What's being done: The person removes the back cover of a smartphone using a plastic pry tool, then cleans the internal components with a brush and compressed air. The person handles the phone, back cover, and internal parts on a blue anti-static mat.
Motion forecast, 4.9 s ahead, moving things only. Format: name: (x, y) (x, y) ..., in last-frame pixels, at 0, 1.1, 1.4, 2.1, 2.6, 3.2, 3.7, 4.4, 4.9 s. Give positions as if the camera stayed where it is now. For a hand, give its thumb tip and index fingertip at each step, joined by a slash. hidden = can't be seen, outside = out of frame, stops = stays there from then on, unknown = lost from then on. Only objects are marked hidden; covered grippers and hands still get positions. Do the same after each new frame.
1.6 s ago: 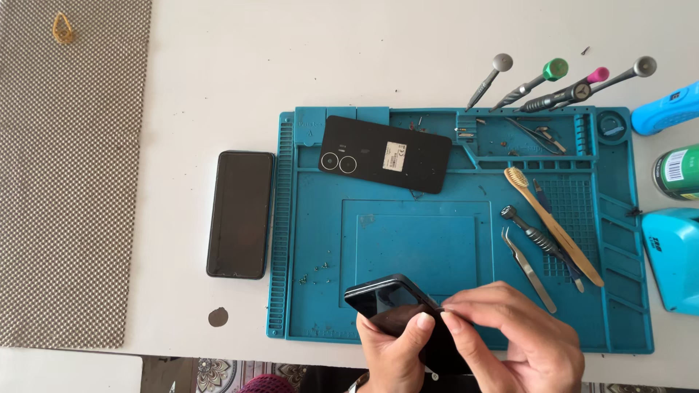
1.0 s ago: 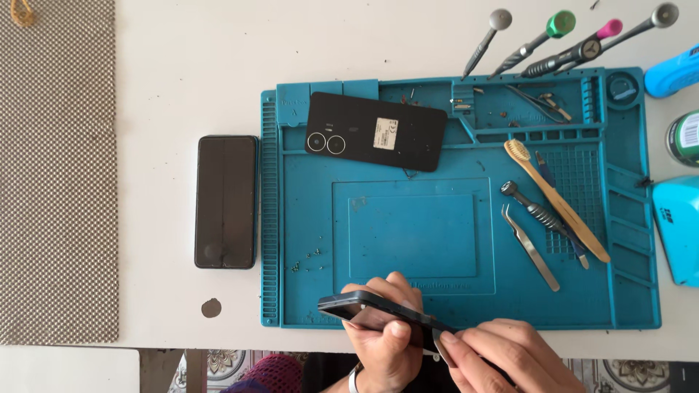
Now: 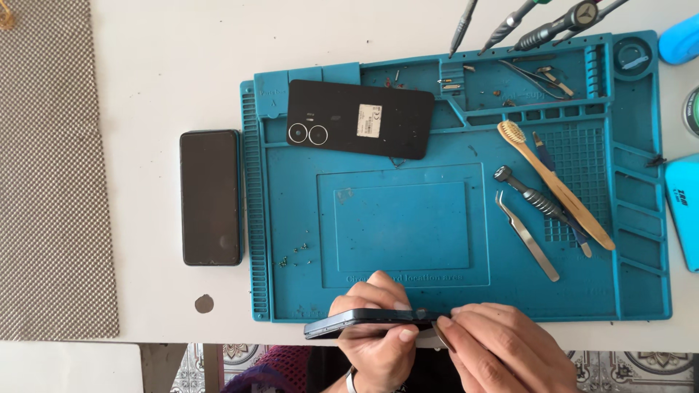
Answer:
black smartphone with exposed battery: (377, 323) (392, 306) (391, 316) (390, 299) (377, 318) (365, 327) (371, 316) (348, 301) (352, 325)
gray triangular pry pick: (442, 336) (474, 308) (477, 308) hidden hidden (447, 310) hidden hidden hidden
left hand: (415, 328)/(379, 312) (395, 293)/(382, 290) (393, 316)/(386, 305) (384, 286)/(376, 259) (370, 313)/(339, 282) (372, 319)/(338, 293) (381, 304)/(349, 272) (338, 281)/(324, 231) (317, 297)/(325, 259)
right hand: (440, 332)/(444, 318) (487, 309)/(486, 298) (490, 306)/(494, 300) (474, 304)/(472, 290) (490, 296)/(492, 285) (450, 310)/(454, 297) (449, 315)/(454, 305) (438, 314)/(465, 336) (468, 321)/(482, 344)

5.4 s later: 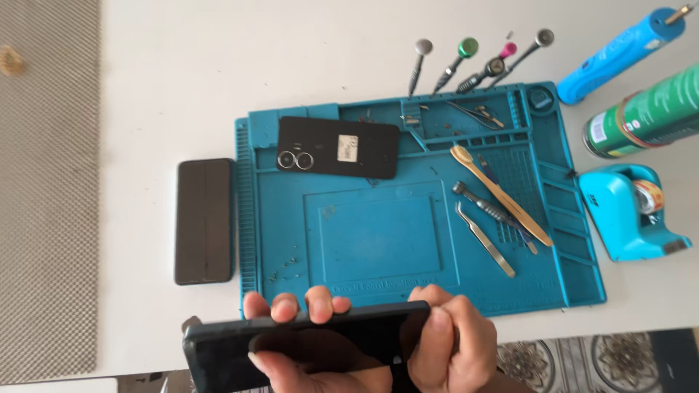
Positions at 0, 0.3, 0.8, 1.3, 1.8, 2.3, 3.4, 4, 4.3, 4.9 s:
black smartphone with exposed battery: (311, 344) (321, 317) (313, 312) (316, 318) (320, 297) (324, 292) (332, 271) (333, 274) (327, 280) (309, 277)
gray triangular pry pick: hidden (437, 338) (429, 319) (422, 301) (399, 285) (415, 301) (439, 300) (444, 297) (447, 300) (429, 295)
left hand: (255, 361)/(257, 303) (247, 304)/(266, 270) (252, 312)/(280, 280) (305, 312)/(318, 281) (324, 284)/(334, 256) (299, 269)/(325, 244) (291, 232)/(323, 214) (281, 251)/(311, 219) (269, 260)/(297, 225) (239, 276)/(265, 230)
right hand: (435, 309)/(431, 329) (422, 337)/(421, 322) (418, 322)/(434, 318) (423, 310)/(428, 304) (400, 304)/(430, 307) (420, 303)/(449, 328) (412, 284)/(434, 305) (425, 262)/(438, 298) (430, 275)/(432, 304) (431, 295)/(419, 301)

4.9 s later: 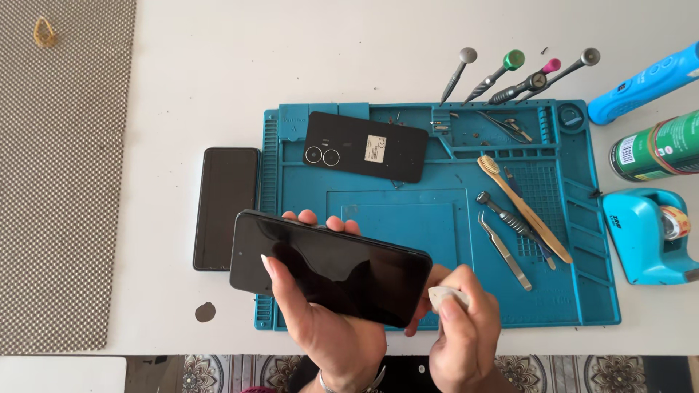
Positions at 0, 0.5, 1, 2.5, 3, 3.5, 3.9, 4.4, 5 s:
black smartphone with exposed battery: (330, 270) (337, 269) (333, 274) (318, 274) (349, 310) (378, 322) (384, 327) (380, 324) (395, 294)
gray triangular pry pick: (447, 298) (463, 291) (466, 290) (394, 332) (438, 258) (408, 268) stops
left hand: (263, 261)/(290, 219) (252, 285)/(295, 220) (244, 293)/(292, 229) (228, 314)/(274, 235) (268, 314)/(310, 268) (330, 313)/(327, 278) (369, 337)/(360, 261) (384, 321)/(352, 271) (405, 304)/(349, 227)
right hand: (448, 299)/(433, 305) (470, 287)/(452, 300) (476, 284)/(458, 300) (398, 330)/(404, 335) (437, 280)/(451, 236) (456, 354)/(447, 331) (465, 364)/(443, 317) (451, 356)/(436, 330) (446, 334)/(446, 316)

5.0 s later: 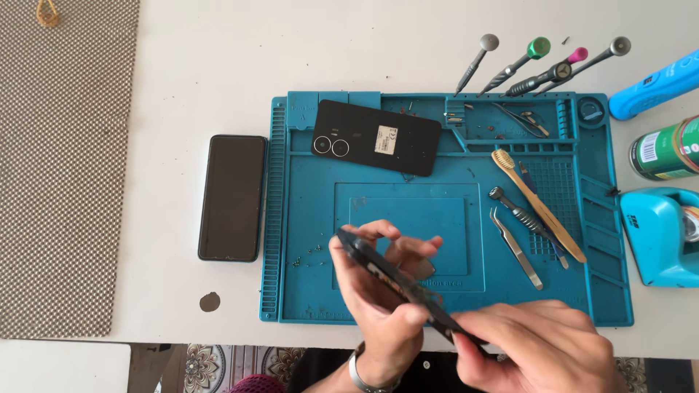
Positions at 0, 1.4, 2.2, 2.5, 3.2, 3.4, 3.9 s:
black smartphone with exposed battery: (410, 293) (366, 276) (354, 260) (356, 263) (344, 268) (399, 311) (370, 250)
gray triangular pry pick: (425, 267) hidden (465, 296) (448, 288) (438, 267) (444, 275) (460, 296)
left hand: (423, 305)/(364, 221) (350, 279)/(337, 218) (321, 251)/(340, 223) (325, 256)/(340, 227) (323, 274)/(321, 237) (350, 319)/(371, 234) (314, 242)/(357, 194)
right hand: (460, 334)/(461, 317) (435, 337)/(439, 302) (465, 294)/(480, 284) (444, 288)/(456, 269) (436, 271)/(449, 253) (421, 276)/(422, 249) (456, 312)/(452, 271)

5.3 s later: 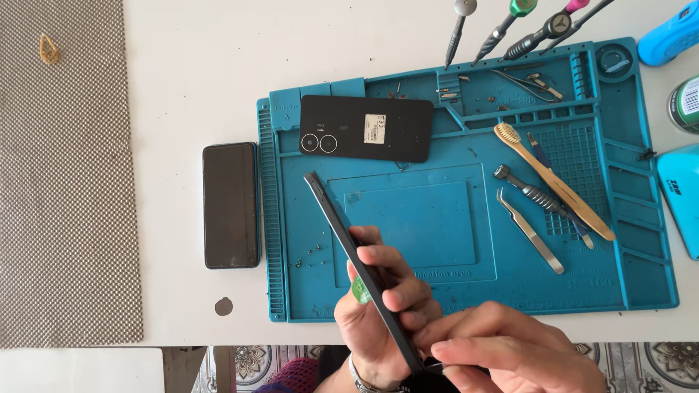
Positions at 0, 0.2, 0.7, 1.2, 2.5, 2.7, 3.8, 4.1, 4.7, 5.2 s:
black smartphone with exposed battery: (366, 275) (367, 271) (396, 267) (399, 293) (418, 306) (416, 305) (438, 302) (431, 299) (423, 302) (438, 305)
gray triangular pry pick: (435, 365) (433, 360) (448, 351) (473, 344) (455, 352) (470, 333) (467, 313) (460, 319) (473, 336) (480, 323)
left hand: (355, 267)/(354, 231) (359, 265)/(358, 227) (381, 263)/(391, 232) (405, 305)/(403, 271) (415, 322)/(423, 287) (422, 316)/(424, 286) (449, 313)/(447, 297) (435, 304)/(434, 289) (423, 306)/(421, 275) (443, 320)/(438, 300)
right hand: (443, 367)/(439, 345) (440, 355)/(442, 339) (460, 346)/(460, 340) (463, 337)/(467, 335) (455, 334)/(459, 348) (458, 327)/(462, 335) (476, 297)/(482, 328) (469, 304)/(472, 330) (471, 338)/(479, 347) (476, 322)/(479, 339)

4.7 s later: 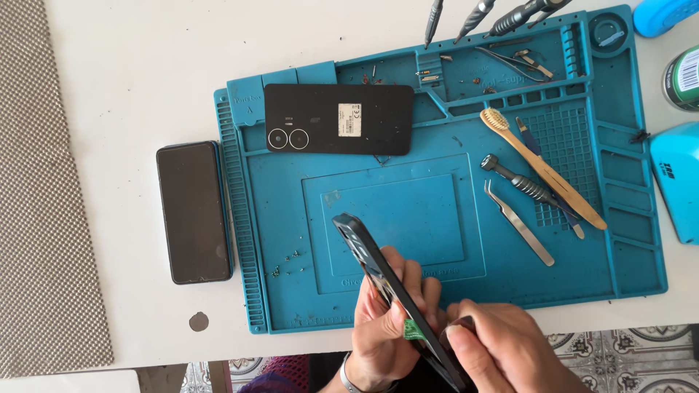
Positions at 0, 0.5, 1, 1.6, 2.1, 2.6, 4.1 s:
black smartphone with exposed battery: (402, 306) (417, 308) (426, 312) (427, 314) (427, 314) (440, 316) (436, 321)
gray triangular pry pick: (457, 331) (463, 318) (464, 296) (462, 296) (464, 288) (475, 261) (480, 255)
left hand: (401, 313)/(400, 274) (422, 328)/(418, 300) (438, 339)/(450, 296) (443, 347)/(465, 301) (445, 347)/(458, 306) (451, 355)/(473, 298) (454, 350)/(461, 289)
right hand: (455, 334)/(463, 340) (459, 318)/(462, 334) (465, 297)/(473, 327) (467, 293)/(464, 324) (469, 282)/(459, 311) (487, 258)/(476, 298) (494, 247)/(476, 286)

